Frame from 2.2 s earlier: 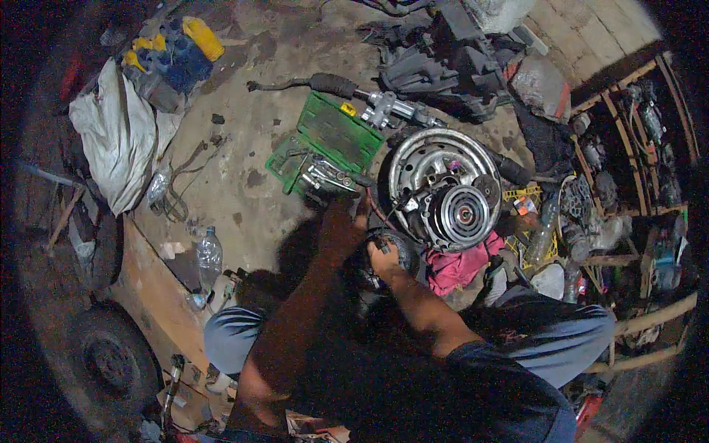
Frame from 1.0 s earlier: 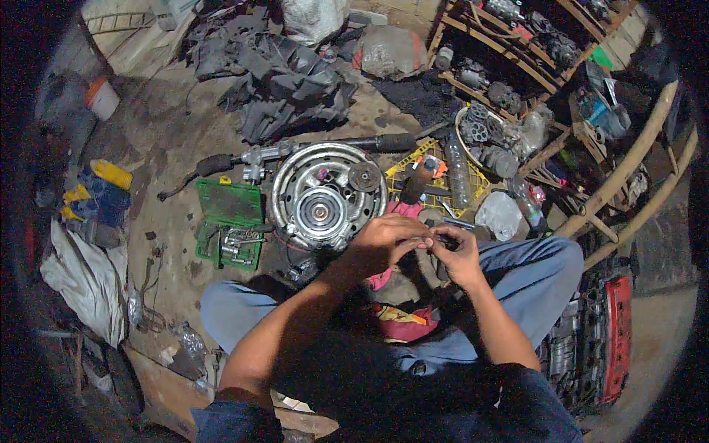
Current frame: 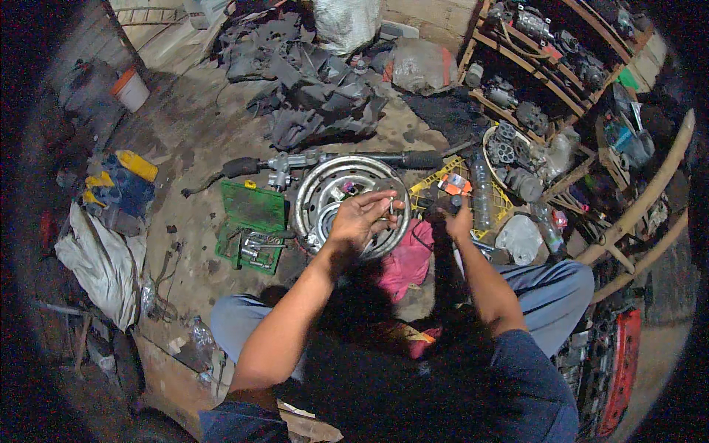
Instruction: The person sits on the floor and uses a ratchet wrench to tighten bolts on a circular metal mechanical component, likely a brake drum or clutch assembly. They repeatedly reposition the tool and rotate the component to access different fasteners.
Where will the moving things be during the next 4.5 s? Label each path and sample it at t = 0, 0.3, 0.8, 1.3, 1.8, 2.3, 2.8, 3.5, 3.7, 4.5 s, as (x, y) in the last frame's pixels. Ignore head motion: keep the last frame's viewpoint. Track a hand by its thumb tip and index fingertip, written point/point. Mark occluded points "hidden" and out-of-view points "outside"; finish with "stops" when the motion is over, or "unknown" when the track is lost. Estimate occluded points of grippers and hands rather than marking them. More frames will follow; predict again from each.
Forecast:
dark plastic oil bottle: (448, 214) (472, 205) (413, 308) (390, 303) (389, 300) (388, 298) (440, 255) (464, 211) (460, 212) (470, 221)
small metal bolts: (392, 206) (382, 222) (342, 285) (345, 284) (349, 286) (348, 285) hidden hidden hidden hidden
left hand: (388, 200)/(391, 193) (372, 221)/(381, 213) (347, 286)/(349, 284) (349, 283)/(349, 280) (350, 286)/(350, 280) (349, 282)/(350, 281) (346, 280)/(342, 273) (345, 282)/(336, 274) (344, 284)/(335, 279) (347, 279)/(337, 272)
right hand: (439, 211)/(461, 195) (486, 198)/(495, 193) (400, 307)/(398, 285) (377, 313)/(386, 292) (379, 309)/(387, 292) (377, 309)/(386, 287) (441, 238)/(459, 225) (468, 201)/(483, 195) (468, 203)/(482, 198) (475, 212)/(490, 204)

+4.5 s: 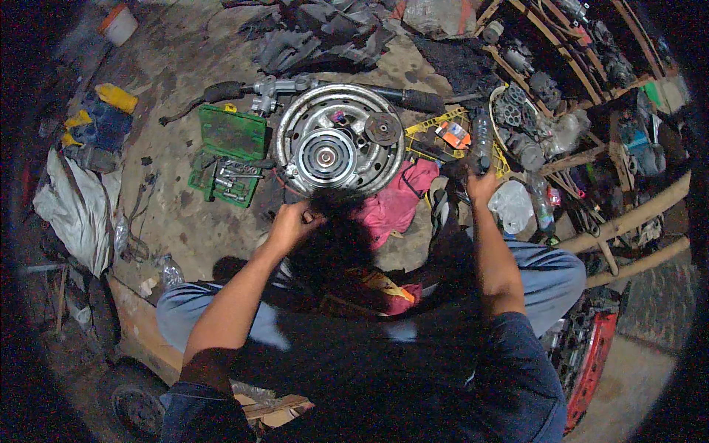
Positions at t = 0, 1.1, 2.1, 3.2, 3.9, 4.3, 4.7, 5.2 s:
metal compressor with round pulley: (326, 158) (326, 158) (328, 164) (332, 164) (333, 165) (336, 165) (338, 166) (345, 162)
left hand: (322, 220)/(312, 211) (306, 199)/(292, 193) (307, 162)/(311, 156) (314, 160)/(310, 156) (311, 163)/(303, 153) (309, 164)/(302, 155) (308, 158)/(307, 156) (313, 159)/(312, 156)
right hand: (466, 166)/(484, 161) (471, 141)/(497, 128) (354, 118)/(361, 117) (348, 119)/(356, 120) (346, 120)/(353, 120) (348, 121)/(359, 121) (348, 120)/(358, 119) (402, 154)/(400, 154)

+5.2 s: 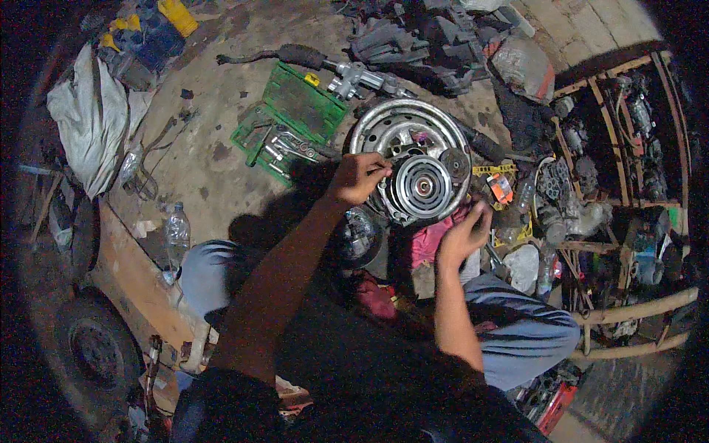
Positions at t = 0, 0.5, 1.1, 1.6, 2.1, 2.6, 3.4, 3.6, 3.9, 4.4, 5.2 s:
metal compressor with round pulley: (419, 187) (420, 184) (418, 184) (419, 185) (420, 185) (416, 182) (408, 175) (403, 171) stops
left hand: (388, 172)/(387, 167) (385, 171)/(387, 163) (385, 171)/(386, 163) (386, 170)/(388, 163) (388, 170)/(388, 162) (380, 180)/(380, 173) (375, 181)/(375, 173) stops
right hand: (480, 205)/(473, 201) (403, 225)/(413, 215) (410, 225)/(414, 216) (398, 221)/(402, 212) (396, 221)/(401, 218) (399, 225)/(405, 216) (402, 210)/(407, 208) (398, 209)/(403, 208) (400, 207)/(405, 207) (425, 198)/(430, 196) (422, 198)/(431, 187)

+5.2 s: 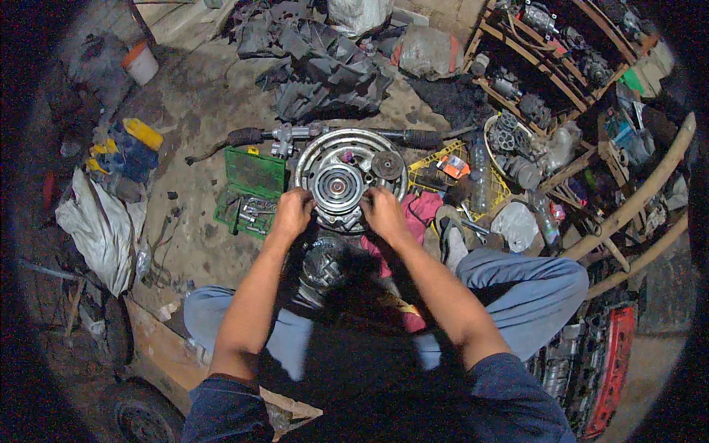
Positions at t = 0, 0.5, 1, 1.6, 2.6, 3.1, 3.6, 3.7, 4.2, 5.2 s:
right hand: (362, 201)/(369, 190) (458, 226)/(456, 205) (428, 222)/(428, 201) (385, 203)/(388, 188) (363, 187)/(362, 182) stops

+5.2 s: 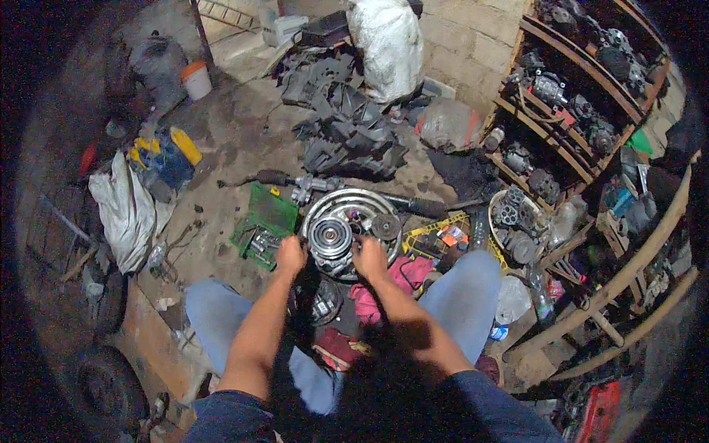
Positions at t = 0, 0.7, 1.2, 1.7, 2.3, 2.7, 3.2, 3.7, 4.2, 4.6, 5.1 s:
ratchet wrench with dark green handle: hidden (286, 239) (287, 246) (298, 248) (281, 267) (283, 290) (279, 291) (282, 292) (277, 286) stops
chrome extension bar: hidden hidden hidden (229, 238) (229, 238) (229, 238) (229, 238) (229, 238) (244, 240) (267, 234) (263, 232)
left hand: (308, 247)/(303, 241) (287, 285)/(278, 282) (278, 278)/(276, 280) (276, 289)/(277, 290) (258, 259)/(275, 256) (259, 290)/(267, 285) (255, 288)/(262, 285) (260, 288)/(267, 286) (259, 277)/(265, 277) (255, 277)/(265, 277) (256, 272)/(266, 273)
right hand: (355, 245)/(359, 238) (311, 298)/(301, 285) (283, 249)/(284, 240) (298, 253)/(298, 237) (288, 269)/(286, 267) (291, 256)/(290, 251) (282, 268)/(277, 256) (273, 257)/(276, 250) (284, 261)/(281, 249) (293, 247)/(296, 242) (283, 234)/(283, 229)

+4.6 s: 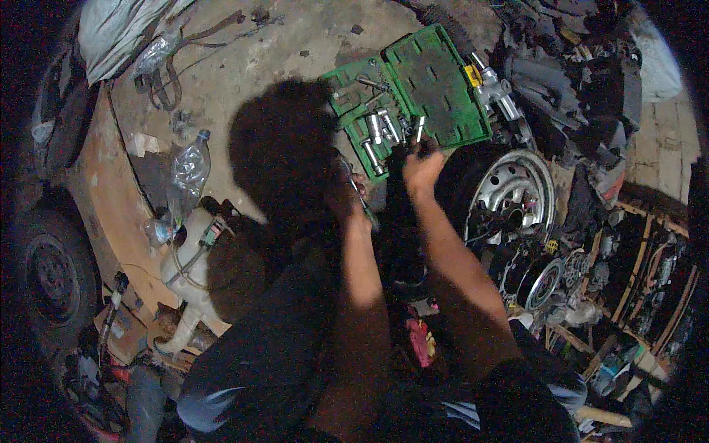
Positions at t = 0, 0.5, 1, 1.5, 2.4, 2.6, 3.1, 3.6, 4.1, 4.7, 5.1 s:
ratchet wrench with dark green handle: (358, 190) (359, 189) (364, 192) (365, 192) (356, 195) (358, 194) (360, 195) (355, 188) (324, 145) (535, 358) (553, 327)
chrome deep socket: hidden hidden (387, 124) (387, 124) (387, 124) (387, 124) (387, 123) (497, 181) (615, 315) (620, 342) (620, 366)
chrome extension bar: (420, 132) (402, 109) (407, 113) (407, 113) (407, 113) (407, 113) (407, 113) (407, 113) (407, 113) hidden hidden
left hand: (335, 165)/(348, 168) (343, 161)/(355, 167) (346, 160)/(359, 166) (351, 159)/(362, 167) (328, 168)/(345, 171) (329, 167)/(346, 171) (333, 165)/(351, 172) (322, 161)/(337, 163) (268, 44)/(308, 94) (615, 347)/(594, 350) (588, 335)/(574, 335)
right hand: (413, 145)/(419, 139) (412, 117)/(413, 107) (402, 153)/(406, 139) (397, 154)/(401, 137) (391, 149)/(401, 141) (383, 148)/(404, 136) (386, 149)/(399, 136) (510, 195)/(500, 185) (620, 330)/(620, 323) (630, 352)/(628, 339) (619, 376)/(621, 362)

